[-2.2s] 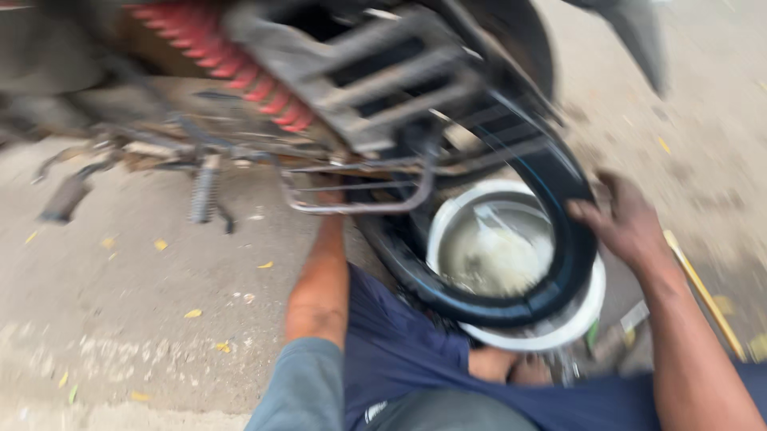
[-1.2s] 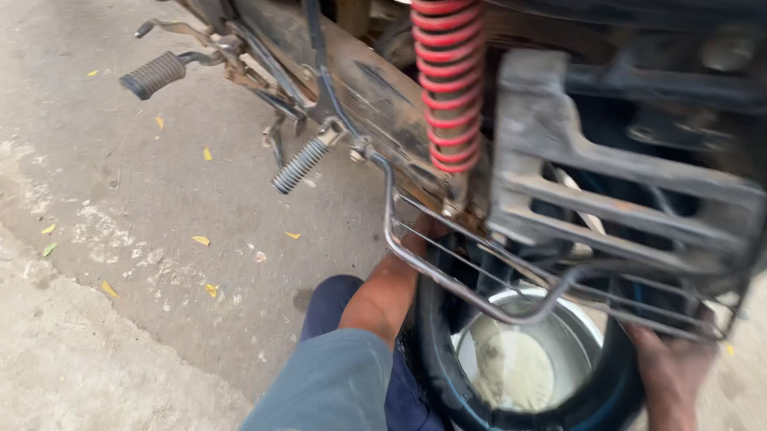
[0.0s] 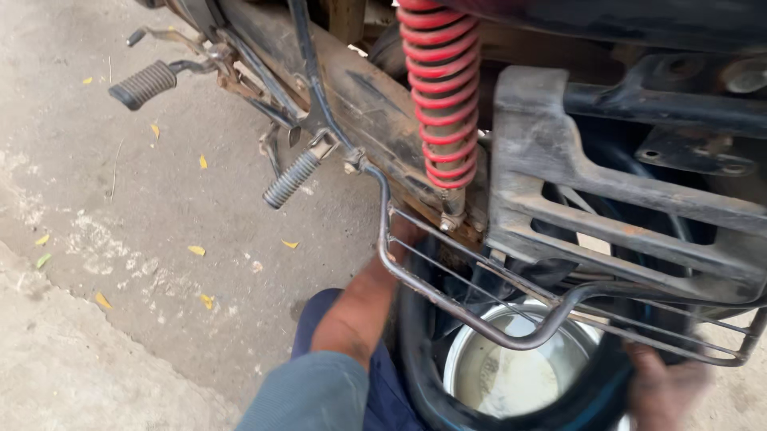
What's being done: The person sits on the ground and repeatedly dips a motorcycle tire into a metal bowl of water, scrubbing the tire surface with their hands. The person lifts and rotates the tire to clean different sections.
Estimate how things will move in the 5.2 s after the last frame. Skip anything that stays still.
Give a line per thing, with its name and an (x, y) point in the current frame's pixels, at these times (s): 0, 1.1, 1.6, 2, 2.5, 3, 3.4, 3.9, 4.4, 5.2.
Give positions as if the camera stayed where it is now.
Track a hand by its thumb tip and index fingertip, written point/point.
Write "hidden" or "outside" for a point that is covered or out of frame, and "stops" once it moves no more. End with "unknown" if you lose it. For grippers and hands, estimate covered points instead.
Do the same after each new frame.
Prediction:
black rubber inner tube: (575, 407) (514, 400) (538, 393) (530, 383) (525, 374) (526, 367) (525, 368) (530, 371) (525, 413) outside
left hand: (441, 196)/(437, 175) (457, 336)/(445, 336) (479, 372)/(507, 386) (491, 371)/(509, 376) (489, 373)/(489, 362) (488, 372)/(498, 366) (478, 372)/(498, 365) (498, 373)/(497, 364) (459, 382)/(491, 359) (434, 222)/(408, 187)
right hand: (628, 334)/(655, 331) outside/(609, 422) (590, 402)/(593, 381) (573, 388)/(577, 371) (559, 384)/(565, 372) (562, 390)/(565, 371) (563, 388)/(564, 370) (566, 383)/(571, 366) outside (639, 427)/(726, 410)

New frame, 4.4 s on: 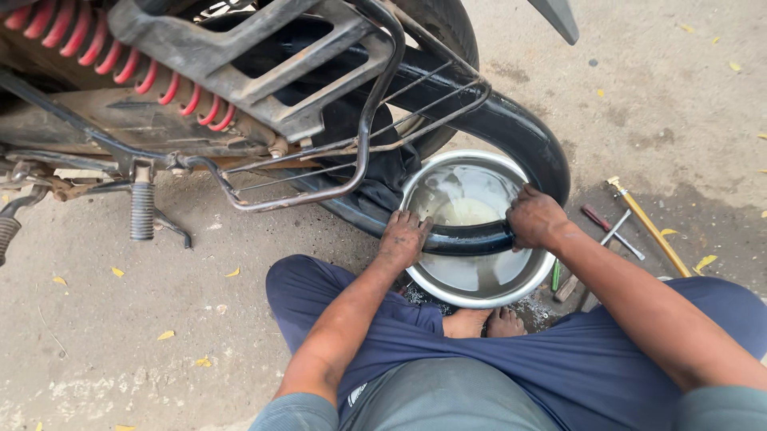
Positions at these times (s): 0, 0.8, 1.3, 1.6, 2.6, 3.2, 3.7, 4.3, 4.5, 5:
black rubber inner tube: (467, 239) (465, 274) (454, 277) (479, 239) (462, 260) (484, 256) (460, 239) (482, 214) (473, 218) (462, 225)
left hand: (420, 260)/(427, 226) (303, 167)/(267, 158) (289, 142)/(269, 133) (309, 151)/(286, 141) (296, 147)/(291, 143) (325, 183)/(296, 181) (359, 215)/(354, 219) (428, 248)/(456, 220) (432, 251)/(462, 233) (431, 251)/(446, 237)
right hand: (518, 251)/(521, 221) (506, 179)/(540, 124) (451, 164)/(464, 144) (461, 125)/(475, 90) (463, 160)/(473, 141) (481, 132)/(503, 117) (547, 219)/(530, 193) (517, 185)/(502, 173) (503, 192)/(485, 180) (482, 202)/(471, 191)

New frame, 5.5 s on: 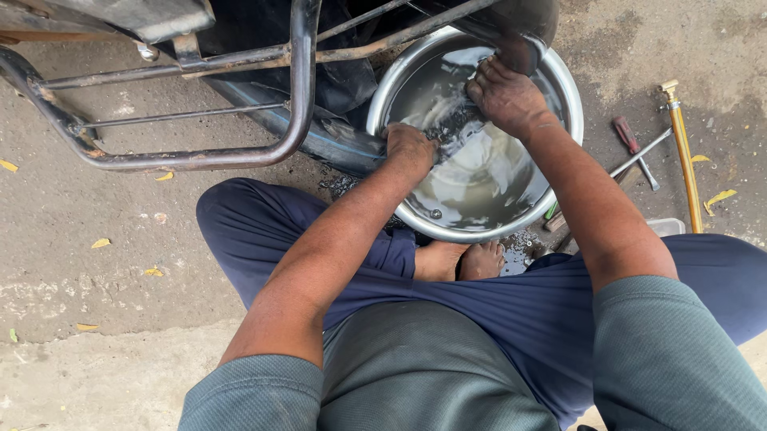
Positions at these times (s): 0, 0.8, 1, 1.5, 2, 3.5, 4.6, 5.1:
black rubber inner tube: (455, 123) (450, 125) (452, 122) (454, 122) (451, 164) (453, 181) (463, 145) (474, 127)
left hand: (407, 172)/(432, 143) (408, 171)/(435, 138) (404, 176)/(434, 140) (408, 173)/(432, 145) (391, 155)/(379, 111) outside (378, 148)/(345, 132) (409, 150)/(448, 132)
right hand: (485, 99)/(477, 82) (483, 98)/(477, 82) (483, 98)/(475, 81) (485, 99)/(478, 82) (530, 144)/(522, 122) (460, 11)/outside (563, 148)/(548, 86) (531, 93)/(524, 64)

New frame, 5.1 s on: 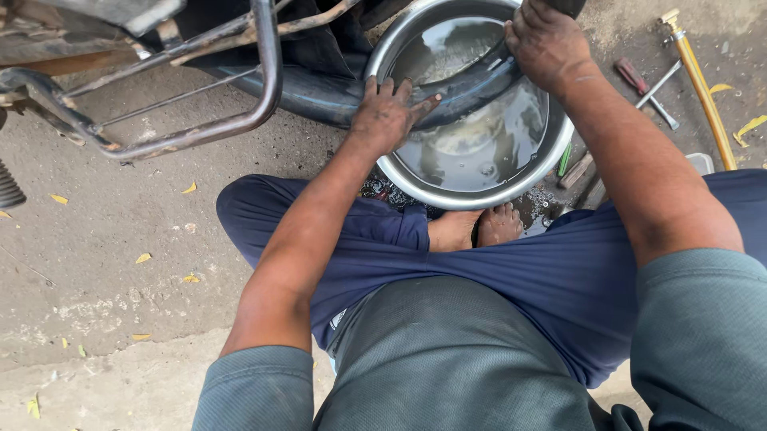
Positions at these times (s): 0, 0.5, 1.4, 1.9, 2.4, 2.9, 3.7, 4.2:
black rubber inner tube: (467, 91) (467, 87) (461, 86) (459, 83) (459, 83) (459, 80) (459, 74) (447, 121)
left hand: (406, 125)/(442, 100) (409, 117)/(438, 99) (421, 111)/(429, 104) (418, 113)/(431, 103) (415, 115)/(434, 100) (417, 112)/(435, 100) (416, 111)/(434, 101) (295, 75)/(238, 91)
right hand: (521, 47)/(510, 19) (509, 55)/(501, 25) (503, 58)/(495, 31) (508, 59)/(494, 30) (504, 57)/(494, 28) (507, 61)/(494, 31) (506, 57)/(500, 29) (539, 119)/(536, 88)

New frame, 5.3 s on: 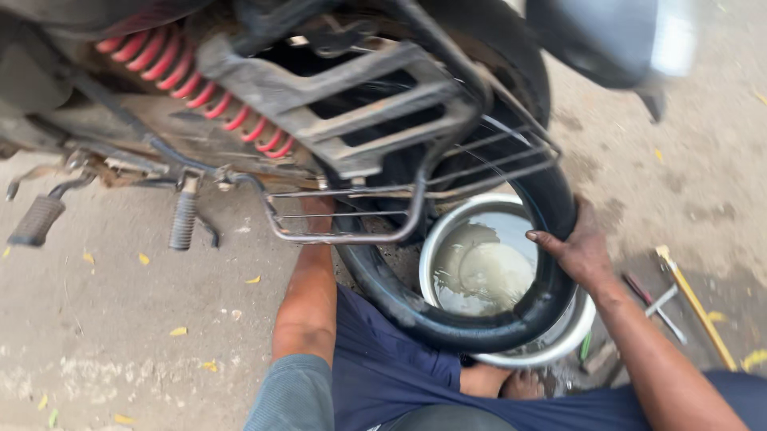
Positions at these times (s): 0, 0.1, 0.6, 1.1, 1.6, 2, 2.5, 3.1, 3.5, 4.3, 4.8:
black rubber inner tube: (491, 333) (490, 333) (517, 317) (509, 324) (490, 309) (532, 309) (477, 315) (503, 274) (508, 273) (500, 266) (501, 263)
left hand: (331, 169)/(312, 157) (334, 173)/(326, 162) (340, 178)/(335, 174) (349, 188)/(340, 182) (357, 193)/(346, 184) (375, 218)/(364, 208) (383, 247)/(357, 250) (438, 295)/(468, 262) (449, 293)/(486, 269) (456, 282)/(475, 271) (450, 284)/(477, 270)
right hand: (529, 234)/(574, 196) (507, 230)/(535, 206) (509, 181)/(535, 154) (534, 228)/(575, 192) (487, 212)/(501, 199) (514, 188)/(537, 144) (583, 329)/(560, 279) (560, 248)/(555, 230) (549, 256)/(547, 246) (537, 254)/(536, 245) (541, 253)/(537, 243)

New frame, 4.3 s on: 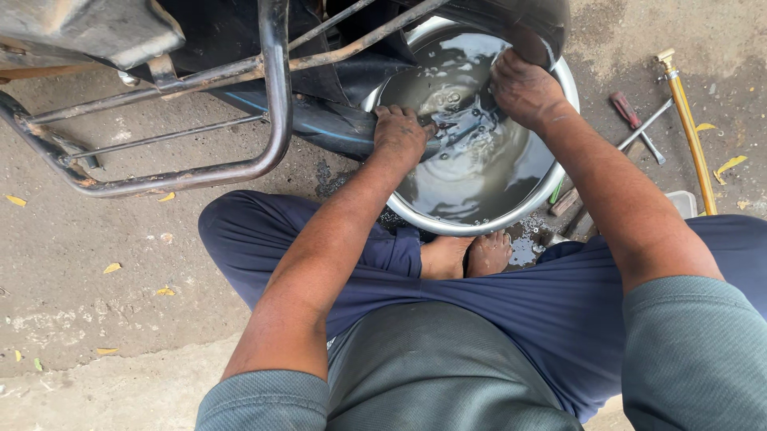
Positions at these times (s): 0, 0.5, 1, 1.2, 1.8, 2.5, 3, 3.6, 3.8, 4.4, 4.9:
black rubber inner tube: (461, 117) (462, 114) (460, 115) (460, 115) (458, 119) (463, 127) (460, 147) (531, 196) (532, 187) (448, 161) (447, 116)
left hand: (409, 149)/(432, 129) (403, 153)/(434, 128) (408, 154)/(434, 127) (404, 155)/(434, 129) (410, 147)/(435, 124) (409, 151)/(441, 125) (439, 211)/(443, 171) (405, 214)/(380, 150) (385, 204)/(352, 128) (395, 203)/(400, 140) (417, 151)/(410, 127)
right hand: (507, 92)/(507, 79) (512, 90)/(508, 76) (508, 90)/(507, 77) (504, 90)/(502, 74) (508, 100)/(502, 82) (509, 112)/(494, 82) (540, 170)/(546, 125) (615, 249)/(640, 133) (596, 276)/(737, 245) (516, 189)/(507, 116) (497, 120)/(498, 100)

